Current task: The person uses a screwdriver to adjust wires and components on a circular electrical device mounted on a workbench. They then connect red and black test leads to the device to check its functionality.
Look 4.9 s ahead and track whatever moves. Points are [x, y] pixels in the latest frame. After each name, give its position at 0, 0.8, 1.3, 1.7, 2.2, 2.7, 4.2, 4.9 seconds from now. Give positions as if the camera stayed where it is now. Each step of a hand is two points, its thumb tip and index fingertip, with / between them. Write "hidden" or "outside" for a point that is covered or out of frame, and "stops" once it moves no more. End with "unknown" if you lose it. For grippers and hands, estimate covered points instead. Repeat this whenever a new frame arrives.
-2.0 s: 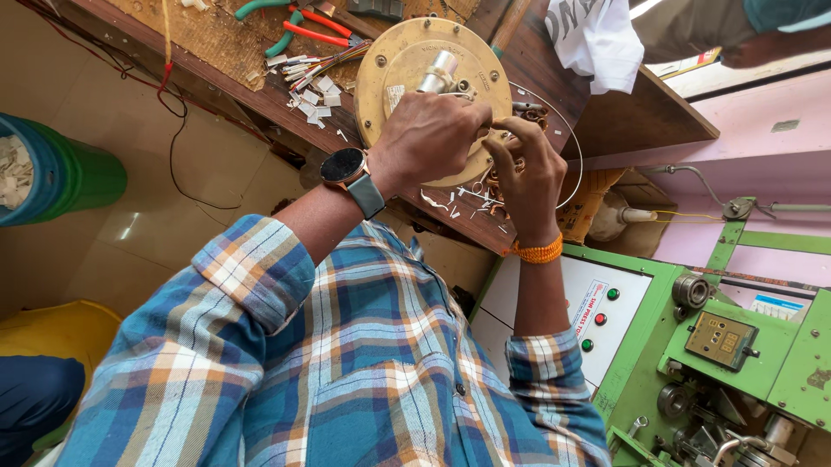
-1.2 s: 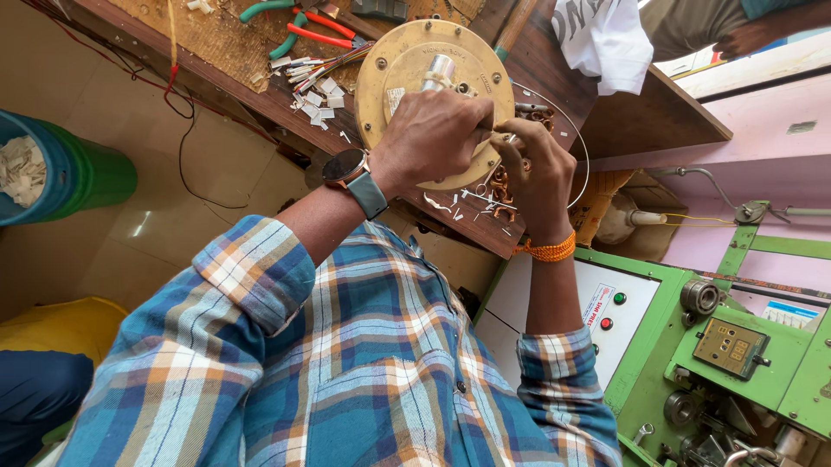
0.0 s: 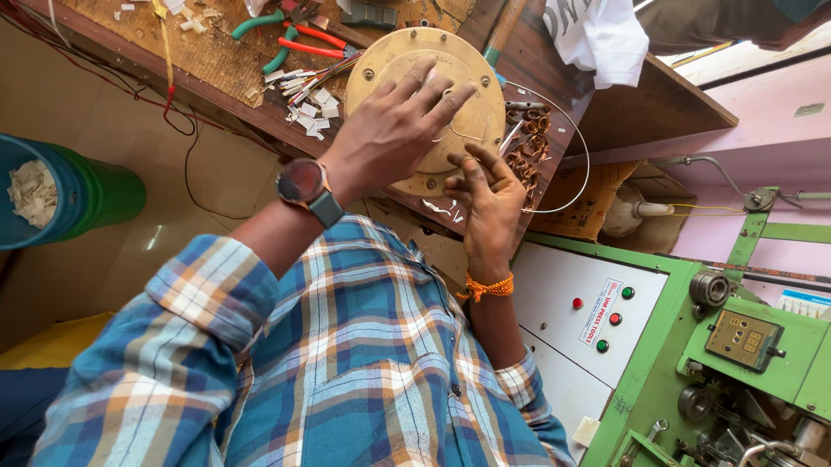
round brass-coloured motor device: [428, 110] [437, 111] [433, 115] [430, 121] [422, 111] [431, 121] [440, 121] [444, 118]
left hand: [434, 134]/[470, 82] [439, 95]/[442, 68] [423, 94]/[426, 67] [427, 90]/[430, 65] [426, 90]/[441, 63] [427, 92]/[441, 65] [435, 110]/[444, 76] [405, 92]/[433, 79]
right hand: [469, 157]/[468, 143] [471, 99]/[472, 97] [434, 112]/[434, 106] [439, 107]/[438, 103] [452, 109]/[448, 104] [451, 107]/[447, 102] [456, 140]/[449, 140] [548, 156]/[525, 144]

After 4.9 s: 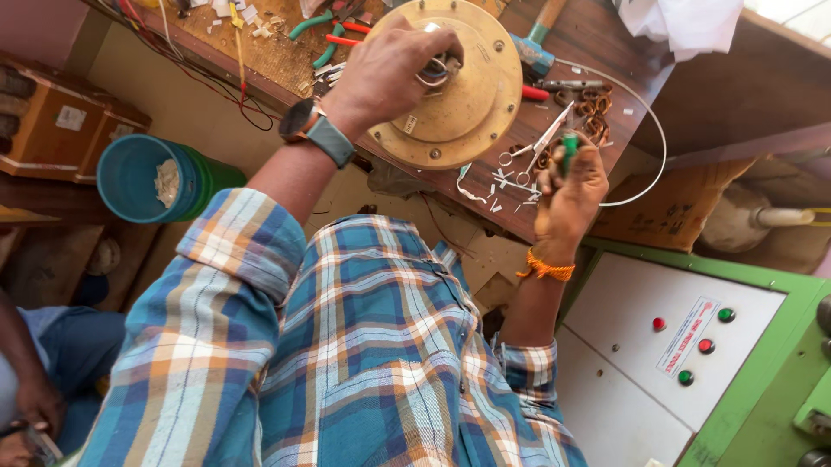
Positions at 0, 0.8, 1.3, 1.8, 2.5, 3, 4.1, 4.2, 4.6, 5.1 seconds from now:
green-handled screwdriver: [569, 147] [490, 118] [489, 99] [491, 93] [504, 96] [516, 69] [510, 68] stops
left hand: [425, 72]/[453, 54] [430, 72]/[451, 53] [428, 71]/[459, 49] [427, 69]/[460, 44] [427, 72]/[443, 17] [454, 61]/[457, 13] outside [501, 13]/[466, 9] [489, 41]/[484, 24] outside
right hand: [597, 135]/[570, 124] [476, 121]/[490, 105] [493, 97]/[492, 111] [489, 86]/[494, 91] [480, 87]/[480, 83] [475, 56]/[502, 34] [472, 48]/[510, 25] [471, 50]/[527, 11] [462, 53]/[481, 41] [476, 57]/[481, 62]

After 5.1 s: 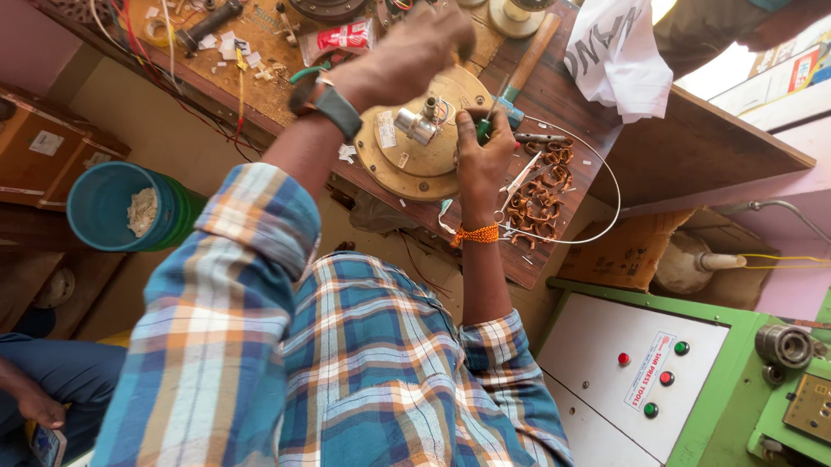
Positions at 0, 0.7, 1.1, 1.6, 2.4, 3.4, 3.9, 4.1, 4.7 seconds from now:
green-handled screwdriver: [487, 122] [485, 130] [475, 134] [477, 134] [478, 128] [496, 127] [470, 207] [490, 205] [478, 149]
left hand: [455, 54]/[472, 46] [455, 144]/[440, 102] [432, 122]/[435, 71] [433, 127]/[434, 95] [431, 126]/[435, 95] [453, 137]/[451, 98] [437, 140]/[443, 103] [419, 144]/[433, 105] [409, 140]/[423, 102]
right hand: [460, 112]/[464, 116] [462, 120]/[463, 114] [447, 133]/[446, 132] [448, 131]/[447, 128] [449, 126]/[447, 123] [464, 130]/[485, 93] [459, 211]/[487, 171] [475, 203]/[482, 183] [469, 141]/[497, 147]

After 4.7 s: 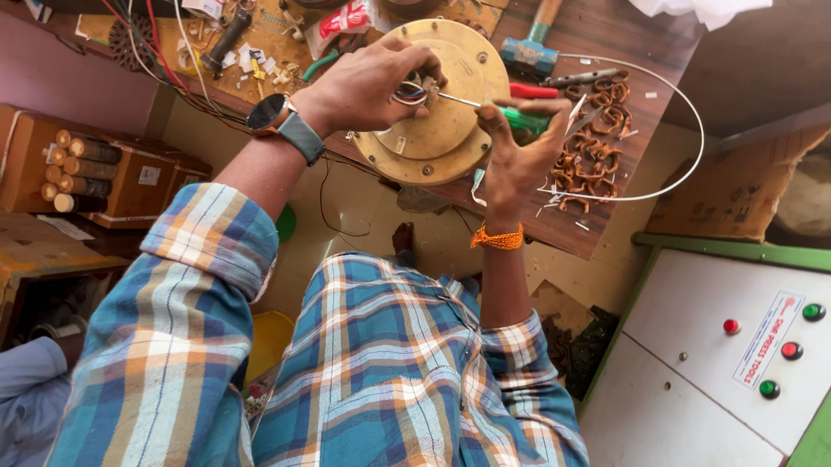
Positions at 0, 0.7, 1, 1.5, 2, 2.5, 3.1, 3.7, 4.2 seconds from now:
green-handled screwdriver: [500, 113] [496, 116] [496, 108] [516, 98] [539, 93] [528, 100] [513, 106] [549, 175] hidden
round brass-coloured motor device: [430, 102] [432, 102] [430, 102] [440, 98] [450, 97] [447, 99] [439, 104] [437, 100] [447, 95]
left hand: [424, 117]/[432, 71] [425, 120]/[435, 76] [423, 117]/[435, 75] [442, 108]/[452, 69] [459, 97]/[470, 67] [455, 104]/[470, 73] [443, 107]/[459, 78] [442, 118]/[466, 55] [434, 141]/[404, 74]
right hand: [486, 106]/[525, 105] [490, 107]/[527, 111] [490, 96]/[529, 79] [511, 92]/[540, 77] [532, 87]/[588, 47] [517, 99]/[572, 60] [499, 108]/[559, 71] [569, 156]/[555, 151] [451, 223]/[439, 215]

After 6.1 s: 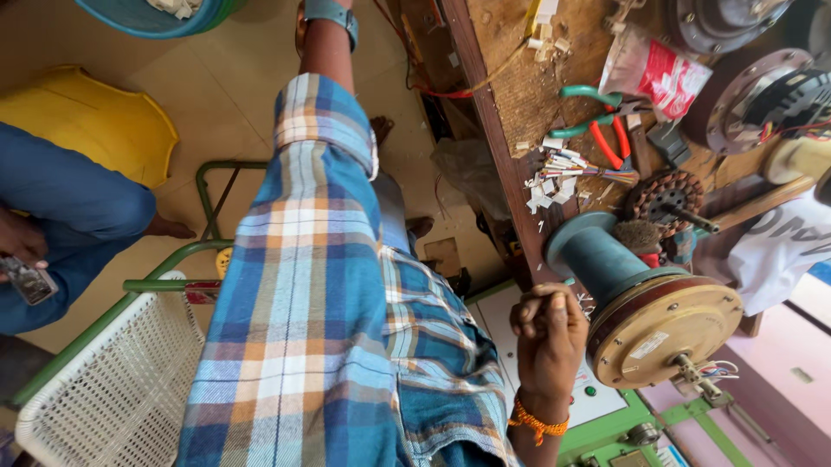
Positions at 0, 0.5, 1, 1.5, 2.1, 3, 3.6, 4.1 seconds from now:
red test leads: hidden hidden hidden [388, 69] [484, 235] [435, 326] outside outside
right hand: [560, 298]/[540, 293] [590, 307]/[570, 300] [544, 338]/[529, 331] [536, 316]/[523, 309] [443, 276]/[429, 257] [511, 378]/[509, 368] [550, 428]/[541, 412] [508, 429]/[488, 434]

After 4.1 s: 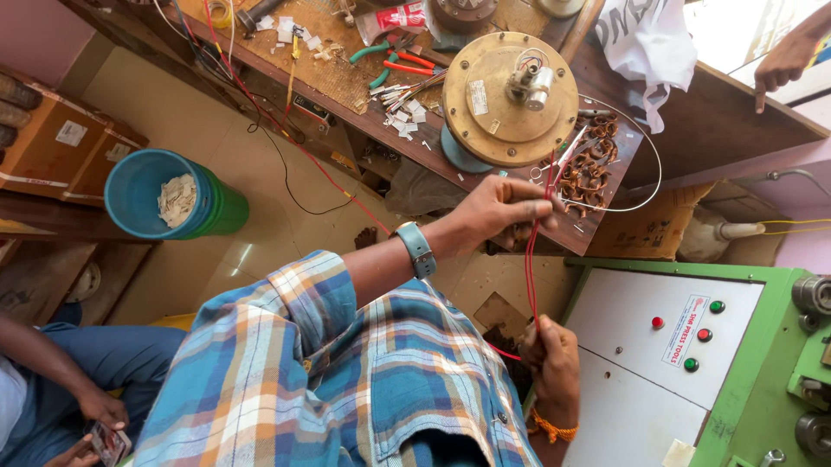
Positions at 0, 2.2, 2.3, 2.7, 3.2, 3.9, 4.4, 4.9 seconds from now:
red test leads: [531, 272] hidden [553, 321] [593, 320] [601, 310] [584, 259] [569, 213] [545, 164]

